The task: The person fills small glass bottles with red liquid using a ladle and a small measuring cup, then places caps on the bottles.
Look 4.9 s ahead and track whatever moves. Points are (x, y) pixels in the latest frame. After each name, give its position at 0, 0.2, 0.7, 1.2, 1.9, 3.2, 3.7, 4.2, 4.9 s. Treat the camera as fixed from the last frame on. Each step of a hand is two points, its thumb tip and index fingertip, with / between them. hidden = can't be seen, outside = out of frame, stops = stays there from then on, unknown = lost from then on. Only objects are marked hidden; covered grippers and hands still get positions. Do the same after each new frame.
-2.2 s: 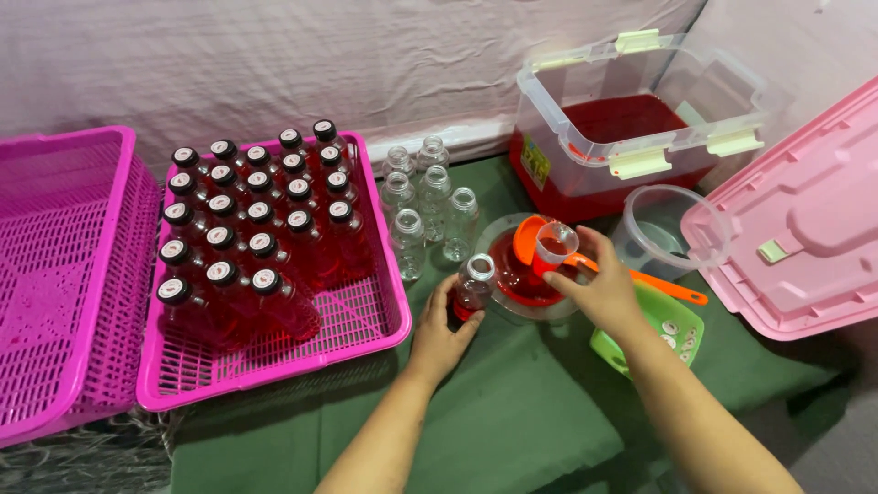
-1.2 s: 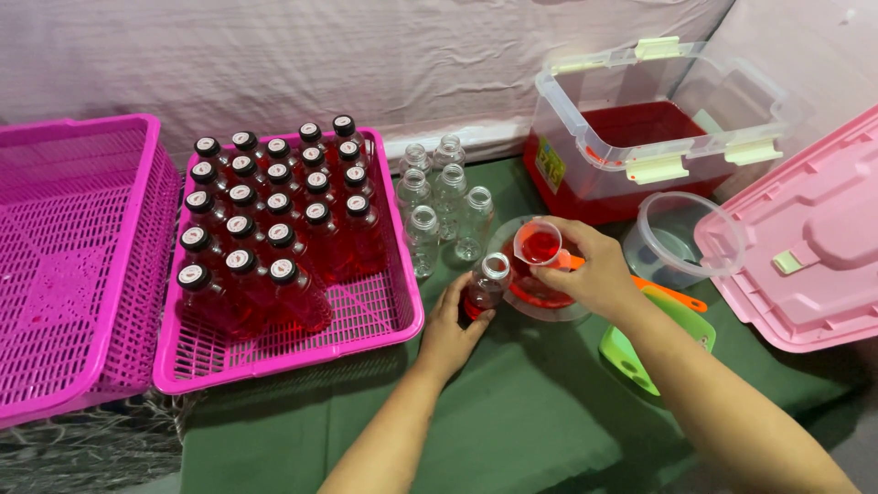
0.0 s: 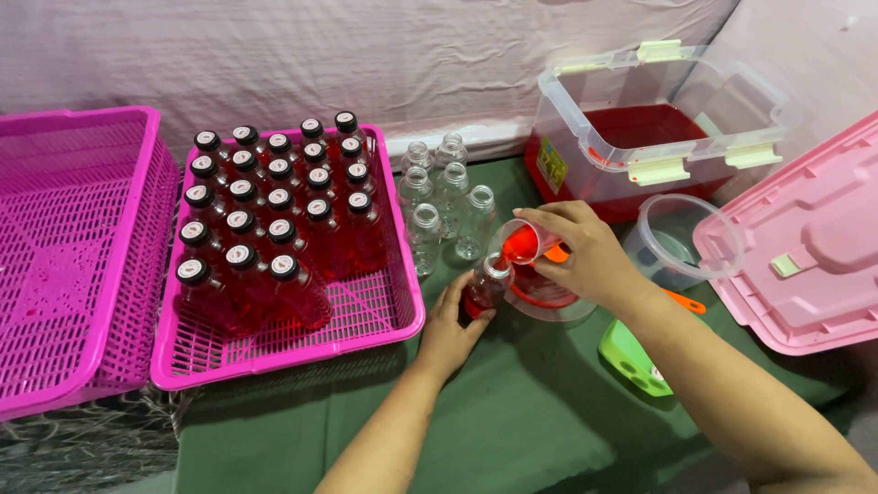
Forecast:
clear measuring cup: (524, 242) (523, 242) (522, 242) (522, 242) (523, 241) (519, 240) (563, 254) stops
orange ladle: (672, 298) (672, 298) (672, 298) (672, 298) (672, 298) (672, 298) (672, 298) (610, 271) (619, 266)
right hand: (534, 263)/(520, 215) (534, 260)/(517, 213) (532, 256)/(516, 214) (532, 256)/(512, 215) (534, 253)/(509, 215) (527, 250)/(498, 225) (548, 271)/(574, 228) (607, 288)/(613, 259) (624, 277)/(625, 266)

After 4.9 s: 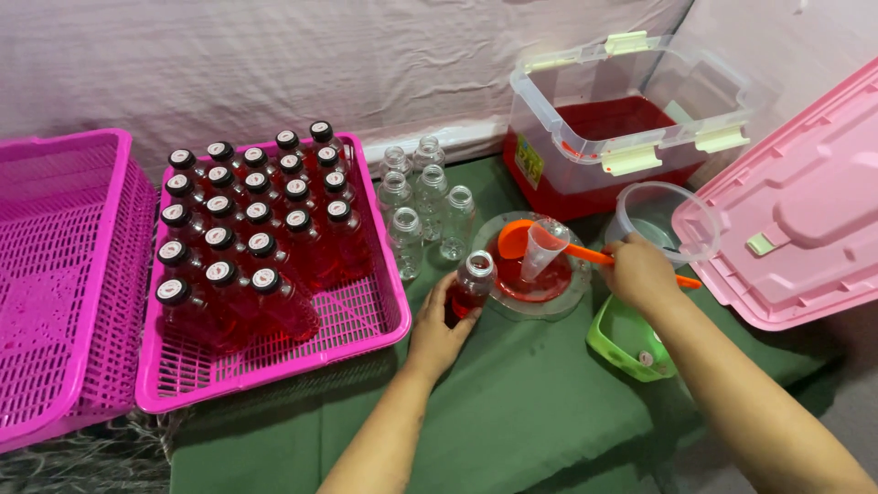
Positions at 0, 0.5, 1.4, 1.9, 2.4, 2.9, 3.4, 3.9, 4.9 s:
orange ladle: (590, 255) (611, 224) (581, 116) (587, 84) (635, 103) (703, 68) (711, 82) (688, 138) (689, 148)
right hand: (605, 267)/(606, 255) (641, 257)/(643, 247) (627, 135)/(639, 128) (636, 67)/(639, 90) (733, 62)/(737, 69) (842, 25)/(849, 24) (871, 21)/(876, 21) (820, 90)/(824, 97) (844, 119)/(848, 121)

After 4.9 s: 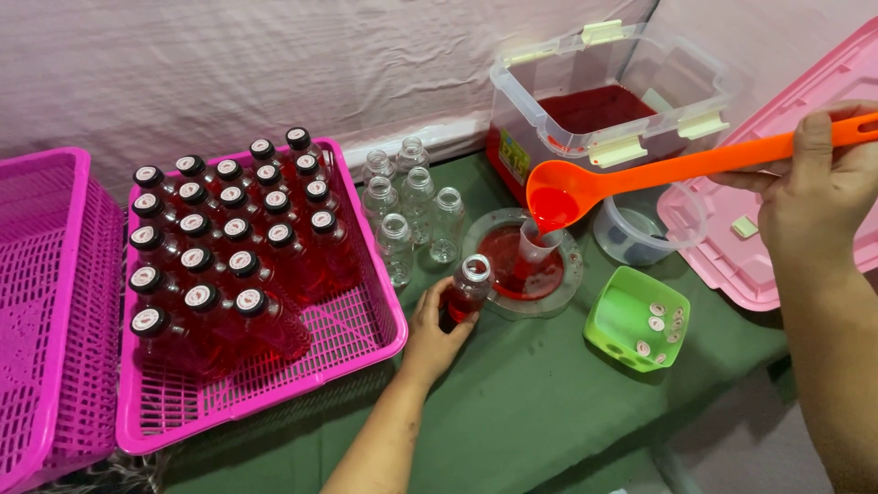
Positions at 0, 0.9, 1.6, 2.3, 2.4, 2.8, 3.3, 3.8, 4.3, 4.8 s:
small glass bottle: (466, 290) (465, 289) (461, 288) (461, 284) (463, 283) (453, 279) stops
clear measuring cup: (535, 247) (535, 247) (535, 247) (535, 247) (535, 247) (522, 238) (507, 236) (495, 235) (489, 234) (486, 235)
orange ladle: (679, 169) (678, 225) (646, 223) (614, 255) (513, 240) stops
left hand: (473, 317)/(454, 280) (472, 318)/(451, 281) (470, 318)/(446, 276) (474, 319)/(443, 271) (473, 316)/(442, 268) (477, 298)/(439, 255) stops
right hand: (820, 114)/(823, 116) (773, 247)/(795, 235) (713, 236)/(722, 237) (677, 267)/(726, 246) (665, 256)/(706, 230) (498, 252)/(521, 213) (500, 265)/(498, 213) (494, 260)/(476, 206) (499, 256)/(469, 208) (500, 252)/(467, 209)

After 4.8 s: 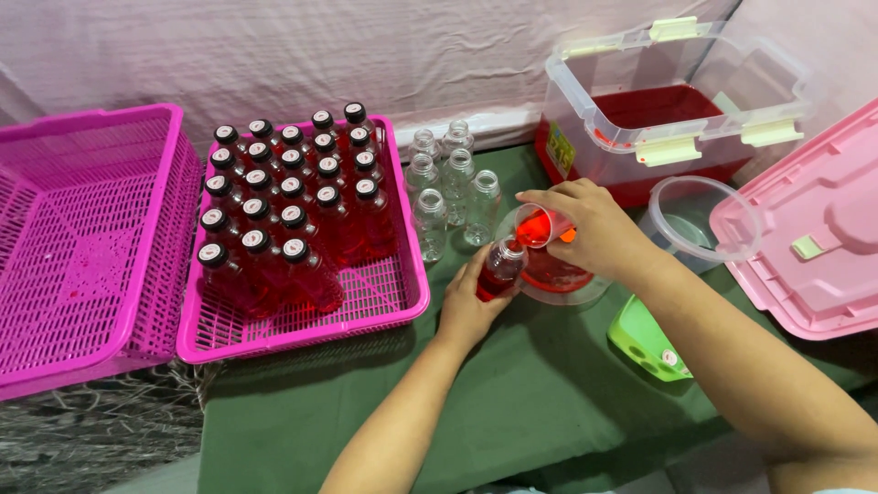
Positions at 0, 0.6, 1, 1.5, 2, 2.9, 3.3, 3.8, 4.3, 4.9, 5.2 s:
clear measuring cup: (539, 226) (538, 226) (537, 226) (539, 225) (541, 224) (559, 227) stops
black bottle cap: hidden hidden hidden hidden hidden hidden hidden (607, 199) (512, 246) (508, 251) (513, 254)
right hand: (551, 246)/(523, 199) (554, 244)/(522, 199) (553, 243)/(519, 198) (552, 242)/(518, 198) (542, 250)/(523, 196) (690, 224)/(691, 205) (676, 233)/(676, 222) (603, 223)/(611, 206) (511, 261)/(501, 239) (502, 274)/(496, 249) (539, 282)/(546, 206)

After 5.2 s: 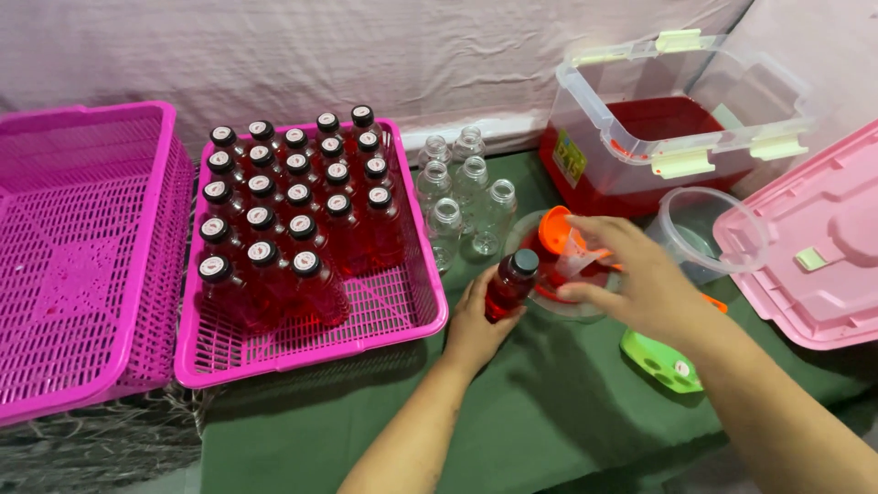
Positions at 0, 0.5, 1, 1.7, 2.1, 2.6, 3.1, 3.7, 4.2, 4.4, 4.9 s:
small glass bottle: (510, 285) (483, 283) (471, 285) (476, 280) (471, 282) stops
black bottle cap: (524, 262) (486, 261) (471, 261) stops
round white sticker: hidden hidden hidden (608, 297) (483, 251) (475, 254) stops
left hand: (524, 310)/(499, 265) (499, 307)/(469, 265) (493, 308)/(466, 265) (492, 305)/(464, 264) (489, 307)/(463, 261) (484, 306)/(460, 261) stops
right hand: (561, 294)/(568, 217) (678, 347)/(667, 324) (659, 377)/(667, 363) (611, 298)/(614, 300) (485, 260)/(496, 259) (476, 257)/(486, 250) (476, 240)/(478, 236) (477, 250)/(465, 239) (476, 239)/(458, 251) (461, 254)/(457, 257) (487, 235)/(453, 252)

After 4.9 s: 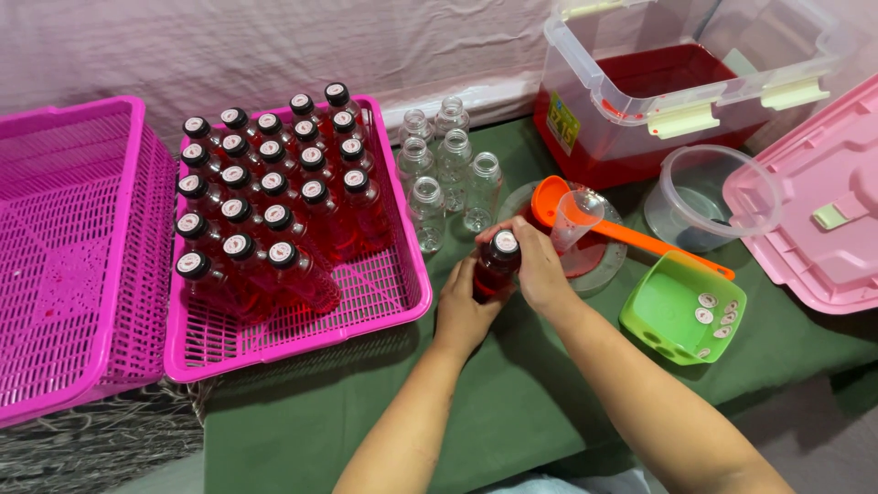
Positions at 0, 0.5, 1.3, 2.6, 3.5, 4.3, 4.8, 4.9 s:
small glass bottle: (495, 266) (499, 270) (372, 227) (356, 252) (365, 247) stops
black bottle cap: (505, 244) (501, 249) (367, 205) (340, 221) (349, 217) stops
round white sticker: (506, 242) (501, 246) (368, 203) (340, 221) (348, 214) stops
small glass bottle: (481, 192) (481, 192) (481, 192) (481, 192) (481, 192) (481, 192) (494, 228) (496, 250)
small glass bottle: (427, 214) (427, 214) (427, 214) (427, 214) (427, 214) (447, 210) (459, 208) (463, 207)
left hand: (516, 289)/(485, 252) (524, 288)/(491, 248) (410, 254)/(357, 197) (380, 265)/(354, 202) (517, 302)/(504, 280) (510, 212)/(482, 162) (471, 207)/(450, 172) (479, 209)/(459, 173)
right hand: (516, 221)/(482, 240) (560, 280)/(535, 297) (535, 279)/(527, 282) (527, 279)/(518, 286) (524, 285)/(519, 288) (508, 198)/(539, 152) (487, 234)/(501, 192) (488, 263)/(503, 217)

